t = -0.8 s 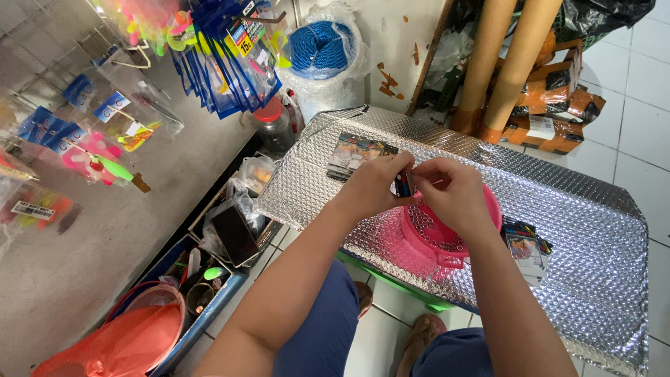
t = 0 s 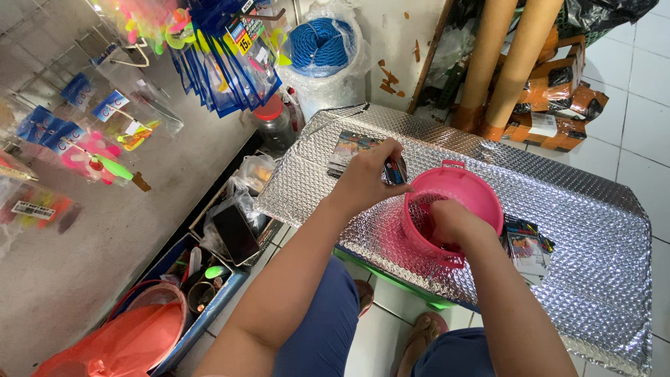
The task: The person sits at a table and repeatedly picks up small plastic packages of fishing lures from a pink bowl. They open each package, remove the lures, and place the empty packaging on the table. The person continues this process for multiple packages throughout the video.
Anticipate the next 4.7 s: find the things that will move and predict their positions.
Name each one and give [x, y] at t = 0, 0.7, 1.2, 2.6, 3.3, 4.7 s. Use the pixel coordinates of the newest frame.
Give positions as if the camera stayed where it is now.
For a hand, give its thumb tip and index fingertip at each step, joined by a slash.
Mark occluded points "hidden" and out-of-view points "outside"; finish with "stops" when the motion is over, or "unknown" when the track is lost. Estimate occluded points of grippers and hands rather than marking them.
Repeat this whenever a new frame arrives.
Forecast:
small printed plastic packet with black header: [395, 171] [401, 177] [404, 181] [399, 177] stops
left hand: [409, 193]/[398, 160] [414, 197]/[405, 164] [417, 200]/[409, 168] [413, 197]/[402, 166] [415, 201]/[405, 167] [413, 197]/[400, 165]
right hand: [435, 244]/[435, 231] [430, 170]/[434, 160] [414, 173]/[422, 161] [428, 228]/[421, 225] [430, 173]/[437, 166] [428, 228]/[428, 215]

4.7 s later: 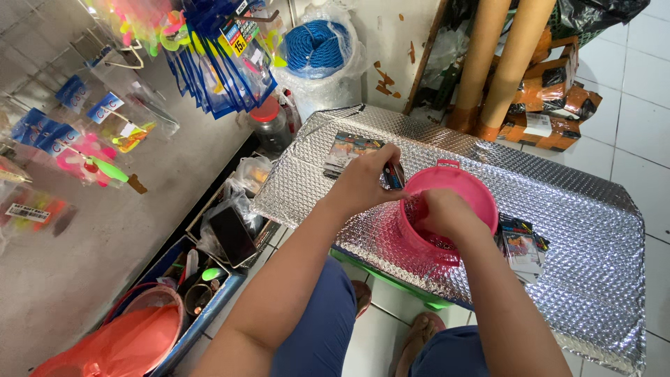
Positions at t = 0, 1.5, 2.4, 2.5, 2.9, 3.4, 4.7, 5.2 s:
small printed plastic packet with black header: [393, 176] [400, 178] [422, 182] [422, 182] [422, 182] [425, 182] [417, 182] [418, 175]
left hand: [408, 197]/[395, 165] [408, 207]/[411, 152] [399, 196]/[416, 152] [400, 196]/[417, 152] [400, 195]/[416, 152] [399, 196]/[414, 155] [392, 192]/[411, 155] [396, 187]/[411, 150]
right hand: [424, 228]/[424, 215] [412, 169]/[417, 153] [443, 162]/[447, 141] [443, 162]/[448, 141] [444, 163]/[448, 142] [444, 166]/[440, 157] [442, 170]/[435, 159] [445, 163]/[433, 158]

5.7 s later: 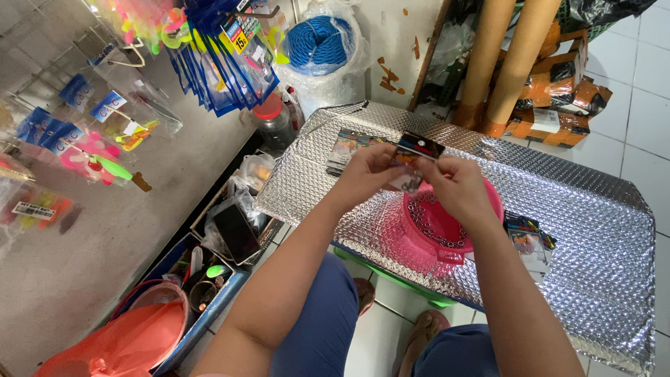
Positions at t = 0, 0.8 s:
small printed plastic packet with black header: [412, 162] [367, 154]
left hand: [405, 171]/[408, 156] [343, 153]/[330, 148]
right hand: [421, 165]/[419, 182] [445, 160]/[454, 157]

